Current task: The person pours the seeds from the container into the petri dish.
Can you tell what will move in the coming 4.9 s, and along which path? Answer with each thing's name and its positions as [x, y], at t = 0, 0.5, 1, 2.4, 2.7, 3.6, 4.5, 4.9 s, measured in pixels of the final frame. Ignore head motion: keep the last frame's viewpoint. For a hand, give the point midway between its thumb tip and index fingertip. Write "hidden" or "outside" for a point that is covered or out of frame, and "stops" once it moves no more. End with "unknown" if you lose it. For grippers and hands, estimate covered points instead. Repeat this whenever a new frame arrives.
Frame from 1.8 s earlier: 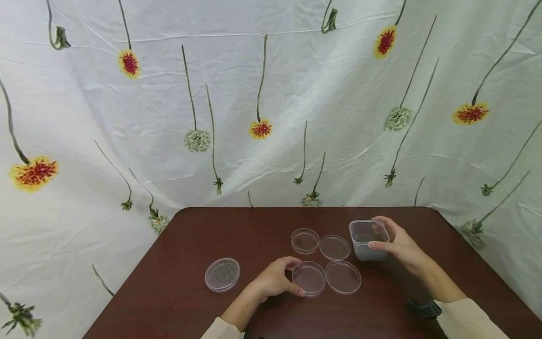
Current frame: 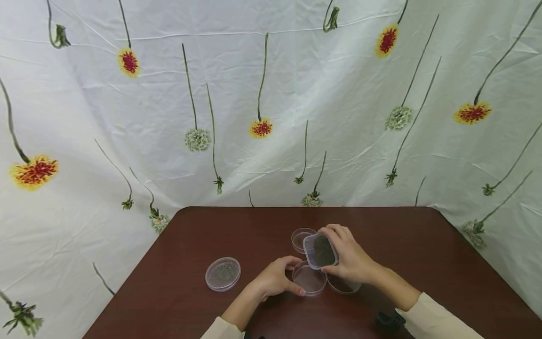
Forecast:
right hand: [308, 251] [307, 253] [306, 254] [304, 256] [305, 255] [306, 244] [307, 238] [308, 236]

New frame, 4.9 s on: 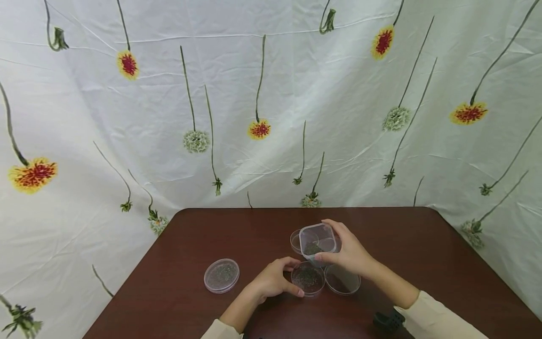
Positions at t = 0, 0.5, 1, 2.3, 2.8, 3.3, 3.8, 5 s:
square clear plastic seed container: [318, 242] [320, 243] [322, 242] [394, 242] [402, 249] stops
right hand: [307, 237] [310, 233] [315, 230] [386, 230] [394, 239] [394, 238] [401, 228] [346, 244]

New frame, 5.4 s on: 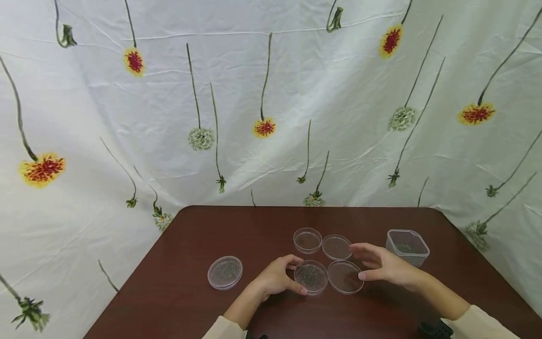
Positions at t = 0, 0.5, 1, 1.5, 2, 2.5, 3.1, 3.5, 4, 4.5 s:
clear round petri dish lid: [346, 277] [346, 277] [346, 279] [342, 275] [330, 272] [315, 270] [312, 275] stops
right hand: [344, 259] [340, 272] [338, 277] [334, 266] [315, 261] [305, 265] [304, 274] [304, 273] [303, 275] [309, 271]

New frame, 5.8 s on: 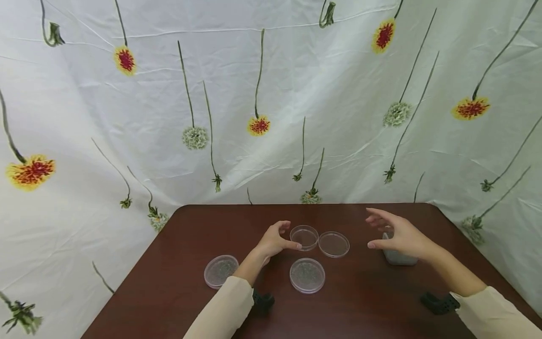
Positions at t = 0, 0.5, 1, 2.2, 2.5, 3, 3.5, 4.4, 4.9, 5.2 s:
square clear plastic seed container: [401, 250] [401, 250] [401, 250] [372, 231] [361, 224] [336, 219] [326, 217] [315, 218] stops
right hand: [355, 226] [389, 223] [395, 234] [366, 223] [352, 216] [328, 212] [315, 213] [307, 215] [304, 217] [302, 219]

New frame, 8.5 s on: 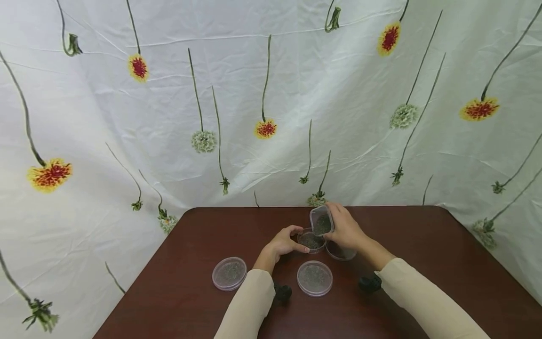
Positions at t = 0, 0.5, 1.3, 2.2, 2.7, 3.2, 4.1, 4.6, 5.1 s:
square clear plastic seed container: [323, 220] [324, 218] [328, 218] [338, 218] [359, 223] [381, 234] [400, 253] stops
right hand: [313, 219] [316, 216] [322, 210] [332, 211] [353, 217] [374, 228] [392, 245] [392, 246] [397, 229]

